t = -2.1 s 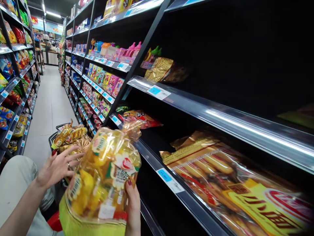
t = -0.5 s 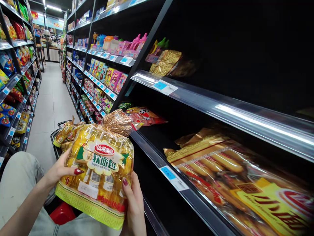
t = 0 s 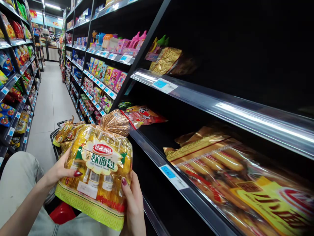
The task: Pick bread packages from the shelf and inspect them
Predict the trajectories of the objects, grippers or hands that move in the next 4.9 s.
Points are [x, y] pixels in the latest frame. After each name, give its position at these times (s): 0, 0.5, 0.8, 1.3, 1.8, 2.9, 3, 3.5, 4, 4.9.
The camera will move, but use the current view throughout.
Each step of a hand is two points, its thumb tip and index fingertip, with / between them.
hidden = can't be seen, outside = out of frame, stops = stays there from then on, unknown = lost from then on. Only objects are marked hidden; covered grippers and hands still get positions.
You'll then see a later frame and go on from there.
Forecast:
yellow soft French bread bag with gold top: [98, 170] [97, 171] [97, 171] [97, 171] [95, 169] [94, 164] [94, 164] [85, 146] [74, 148] [86, 164]
left hand: [80, 172]/[81, 142] [80, 173]/[81, 141] [80, 172]/[81, 141] [79, 172]/[81, 141] [79, 164]/[81, 149] [75, 172]/[79, 147] [75, 170]/[79, 147] [79, 169]/[82, 150] [56, 149]/[63, 140] [67, 157]/[83, 148]
right hand: [123, 175]/[124, 162] [123, 177]/[125, 162] [123, 176]/[125, 162] [123, 176]/[124, 162] [121, 177]/[122, 161] [112, 181]/[120, 162] [111, 180]/[121, 161] [75, 170]/[88, 157] [102, 168]/[108, 159] [112, 175]/[109, 158]

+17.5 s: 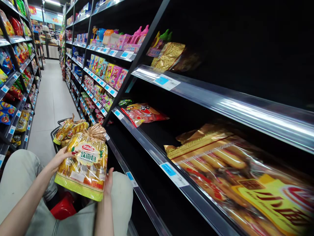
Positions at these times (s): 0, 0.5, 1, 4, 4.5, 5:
yellow soft French bread bag with gold top: [84, 161] [83, 159] [81, 157] [97, 131] stops

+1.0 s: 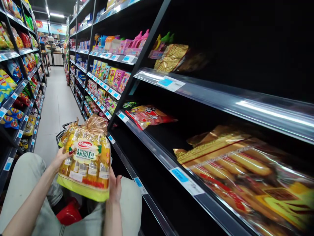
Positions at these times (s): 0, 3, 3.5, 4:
yellow soft French bread bag with gold top: [86, 161] [101, 135] stops

